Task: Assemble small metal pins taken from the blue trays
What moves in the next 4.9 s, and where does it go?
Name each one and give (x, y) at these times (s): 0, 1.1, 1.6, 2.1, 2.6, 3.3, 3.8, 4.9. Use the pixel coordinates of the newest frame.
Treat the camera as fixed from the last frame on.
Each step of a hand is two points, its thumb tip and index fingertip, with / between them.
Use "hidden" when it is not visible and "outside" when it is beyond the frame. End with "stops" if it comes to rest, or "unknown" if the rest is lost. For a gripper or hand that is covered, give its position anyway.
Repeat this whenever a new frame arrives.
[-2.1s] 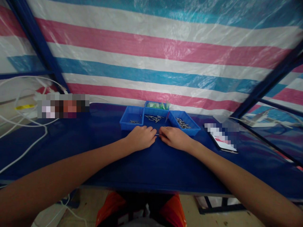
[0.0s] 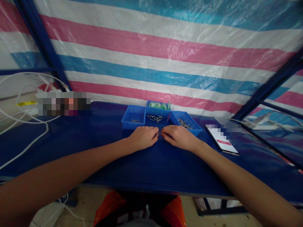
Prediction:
left hand: (157, 135)/(155, 136) (156, 136)/(155, 135) (156, 136)/(155, 136) (160, 135)/(159, 134) (161, 136)/(158, 136) (156, 133)/(155, 133) (156, 132)/(155, 132) (144, 124)/(144, 124)
right hand: (162, 135)/(163, 136) (162, 136)/(163, 138) (162, 135)/(162, 137) (162, 136)/(162, 138) (162, 137)/(161, 138) (163, 133)/(163, 133) (163, 135)/(164, 137) (154, 132)/(153, 122)

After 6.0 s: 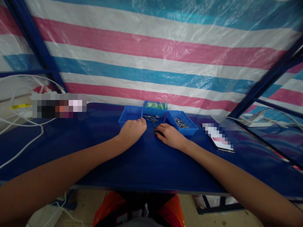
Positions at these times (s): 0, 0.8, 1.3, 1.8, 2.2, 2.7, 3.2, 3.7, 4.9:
small metal pin: (154, 126) (154, 129) (154, 129) (154, 132) (155, 134) (155, 132) stops
left hand: (140, 125)/(141, 121) (140, 126)/(143, 120) (140, 126)/(143, 120) (151, 134)/(148, 134) (150, 135)/(149, 134) (150, 135)/(149, 134) (149, 134)/(151, 132) (149, 134)/(152, 132) (153, 137)/(151, 135)

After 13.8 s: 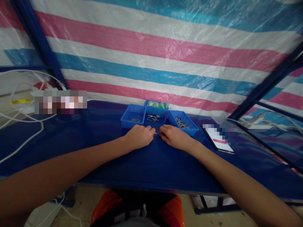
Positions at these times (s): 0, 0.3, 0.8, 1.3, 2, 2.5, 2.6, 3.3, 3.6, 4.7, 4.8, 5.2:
right hand: (161, 135)/(161, 136) (161, 135)/(162, 136) (161, 134)/(161, 135) (162, 133)/(162, 134) (163, 134)/(162, 135) (163, 132)/(162, 135) (162, 132)/(162, 135) (172, 121)/(171, 119) (152, 137)/(150, 126) (154, 130)/(154, 124) (155, 131)/(154, 126) (158, 133)/(158, 133)

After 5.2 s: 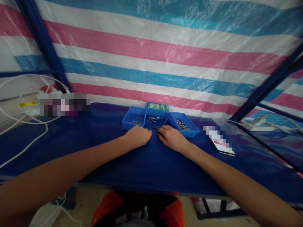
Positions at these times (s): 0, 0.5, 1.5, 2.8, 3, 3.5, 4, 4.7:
small metal pin: (158, 129) (159, 132) (156, 137) (157, 136) (157, 136) (157, 135) (159, 136) hidden
left hand: (149, 135)/(146, 136) (149, 135)/(149, 135) (149, 134)/(149, 135) (154, 138)/(151, 136) (154, 138)/(151, 136) (154, 136)/(153, 134) (157, 136)/(154, 134) (157, 138)/(156, 137)
right hand: (158, 135)/(158, 135) (165, 132)/(160, 131) (161, 136)/(156, 135) stops

